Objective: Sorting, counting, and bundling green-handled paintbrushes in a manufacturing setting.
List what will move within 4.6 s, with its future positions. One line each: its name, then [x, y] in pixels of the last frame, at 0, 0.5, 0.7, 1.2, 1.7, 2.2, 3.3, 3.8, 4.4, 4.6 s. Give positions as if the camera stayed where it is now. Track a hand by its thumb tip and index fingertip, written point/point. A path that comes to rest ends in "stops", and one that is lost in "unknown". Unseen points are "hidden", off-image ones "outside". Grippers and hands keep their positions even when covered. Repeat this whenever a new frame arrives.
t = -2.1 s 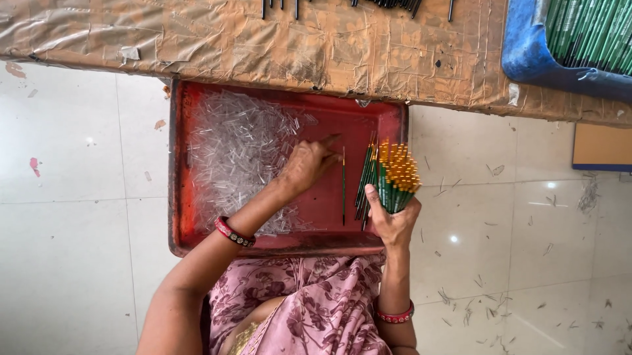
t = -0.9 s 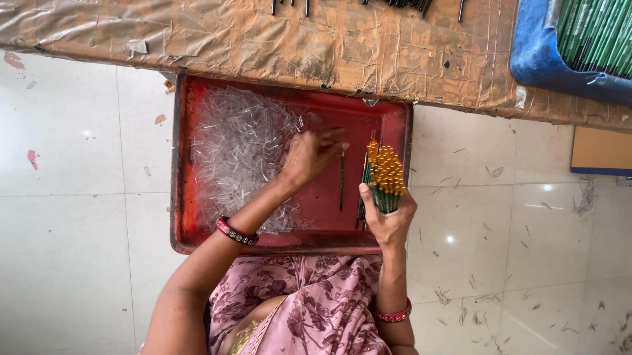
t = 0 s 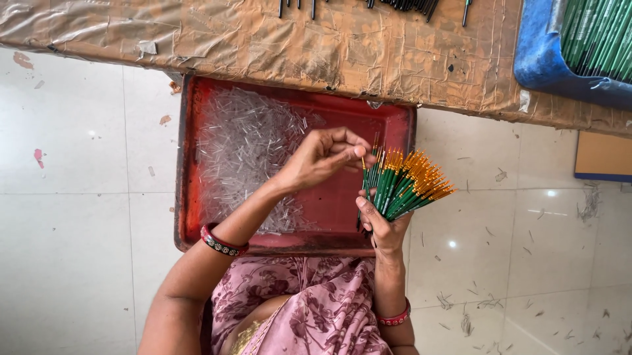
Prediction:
bundle of green paintbrushes: [403, 191] [390, 183] [384, 177] [390, 179] [392, 191] [379, 188] [349, 191] [391, 173] [410, 176] [400, 180]
green paintbrush: [366, 181] [340, 155] hidden hidden hidden hidden hidden hidden hidden hidden
green paintbrush: hidden hidden hidden [363, 167] [355, 179] [351, 178] hidden hidden hidden hidden
green paintbrush: hidden hidden hidden hidden hidden hidden hidden hidden [385, 158] [362, 167]
left hand: [357, 144]/[366, 144] [334, 116]/[327, 119] [331, 145]/[331, 142] [325, 164]/[320, 158] [344, 132]/[356, 131] [351, 148]/[347, 150] [291, 130]/[287, 120] [305, 139]/[310, 136] [313, 140]/[314, 135] [334, 145]/[339, 140]
right hand: [361, 200]/[371, 191] [354, 181]/[359, 183] [354, 178]/[357, 179] [357, 185]/[361, 180] [351, 199]/[358, 190] [348, 191]/[354, 188] [327, 214]/[327, 216] [360, 181]/[364, 182] [375, 183]/[377, 176] [364, 188]/[369, 180]

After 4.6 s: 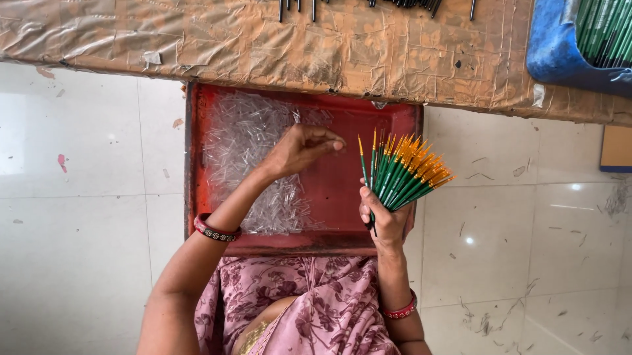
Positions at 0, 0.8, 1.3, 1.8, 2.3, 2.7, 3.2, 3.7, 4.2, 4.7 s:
bundle of green paintbrushes: [403, 180] [372, 190] [408, 191] [408, 195] [415, 185] [409, 196] [385, 192] [413, 184] [402, 191] [370, 179]
green paintbrush: hidden hidden [365, 178] [364, 180] [348, 190] [351, 206] [351, 206] hidden hidden hidden
left hand: [335, 146]/[340, 141] [349, 145]/[353, 135] [355, 149]/[369, 138] [355, 141]/[365, 142] [347, 161]/[343, 150] [355, 142]/[368, 140] [356, 148]/[358, 145] [350, 153]/[353, 148] [346, 136]/[358, 134] [325, 142]/[317, 141]
right hand: [366, 189]/[372, 180] [362, 189]/[366, 187] [366, 201]/[376, 190] [365, 206]/[372, 194] [382, 187]/[385, 194] [367, 204]/[372, 198] [362, 193]/[368, 188] [377, 190]/[379, 183] [366, 196]/[369, 188] [368, 188]/[373, 187]

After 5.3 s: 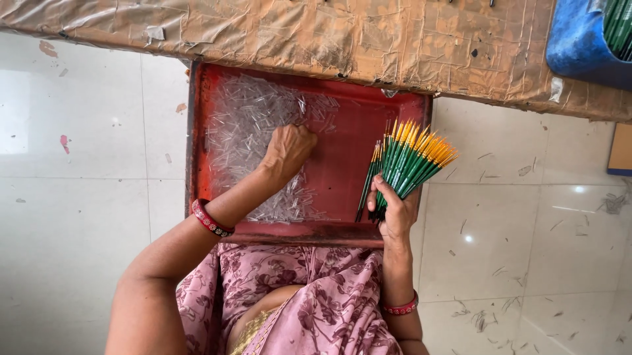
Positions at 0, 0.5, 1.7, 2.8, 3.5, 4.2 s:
bundle of green paintbrushes: [407, 166] [415, 168] [409, 186] [384, 184] [415, 193] [421, 179]
green paintbrush: hidden [386, 150] [373, 165] hidden hidden hidden
left hand: [296, 141]/[293, 143] [310, 124]/[318, 120] [357, 133]/[366, 127] [356, 131]/[360, 121] [363, 131]/[375, 131] [348, 152]/[352, 142]
right hand: [379, 176]/[384, 174] [383, 177]/[385, 172] [373, 195]/[379, 186] [370, 185]/[376, 185] [374, 195]/[382, 194] [388, 178]/[389, 179]

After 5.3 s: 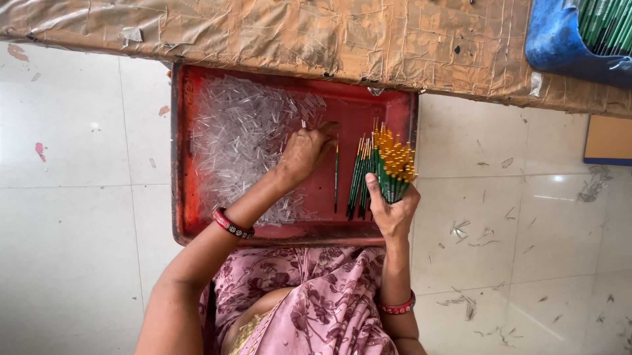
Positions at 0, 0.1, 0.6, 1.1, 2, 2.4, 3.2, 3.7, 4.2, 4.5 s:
bundle of green paintbrushes: [394, 172] [408, 174] [394, 185] [390, 187] [362, 181] [387, 180] stops
left hand: [337, 140]/[337, 124] [339, 146]/[335, 137] [352, 134]/[363, 129] [353, 133]/[362, 128] [353, 137]/[353, 132] [353, 163]/[350, 154] [283, 103]/[286, 102] [320, 108]/[332, 92] [319, 134]/[333, 110] [314, 136]/[332, 115]
right hand: [369, 177]/[375, 181] [375, 177]/[377, 179] [361, 188]/[363, 183] [362, 187]/[366, 181] [360, 185]/[369, 182] [363, 182]/[363, 179] [368, 177]/[365, 177] [368, 177]/[363, 176] stops

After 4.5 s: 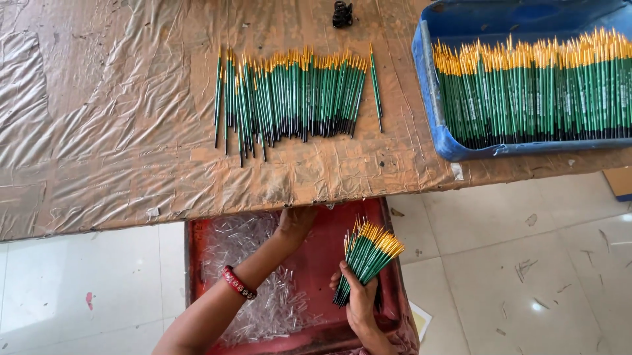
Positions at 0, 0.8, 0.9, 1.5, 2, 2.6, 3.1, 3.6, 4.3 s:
left hand: [305, 235]/[315, 214] [276, 229]/[292, 217] [275, 225]/[284, 222] [267, 226]/[269, 228] [295, 235]/[298, 235] [324, 228]/[341, 217] [319, 229]/[335, 215] [263, 230]/[280, 215] [316, 281]/[317, 274]
right hand: [345, 266]/[340, 266] [341, 266]/[336, 269] [341, 266]/[336, 269] [340, 265]/[335, 268] [341, 264]/[335, 268] [340, 265]/[336, 268] [342, 268]/[338, 272] [339, 268]/[335, 273] [338, 269]/[335, 279]

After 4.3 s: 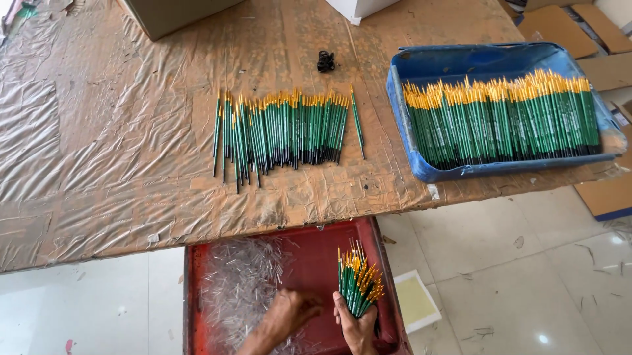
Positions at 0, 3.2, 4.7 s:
right hand: [338, 294]/[336, 305] [348, 290]/[346, 296] [332, 288]/[340, 278]

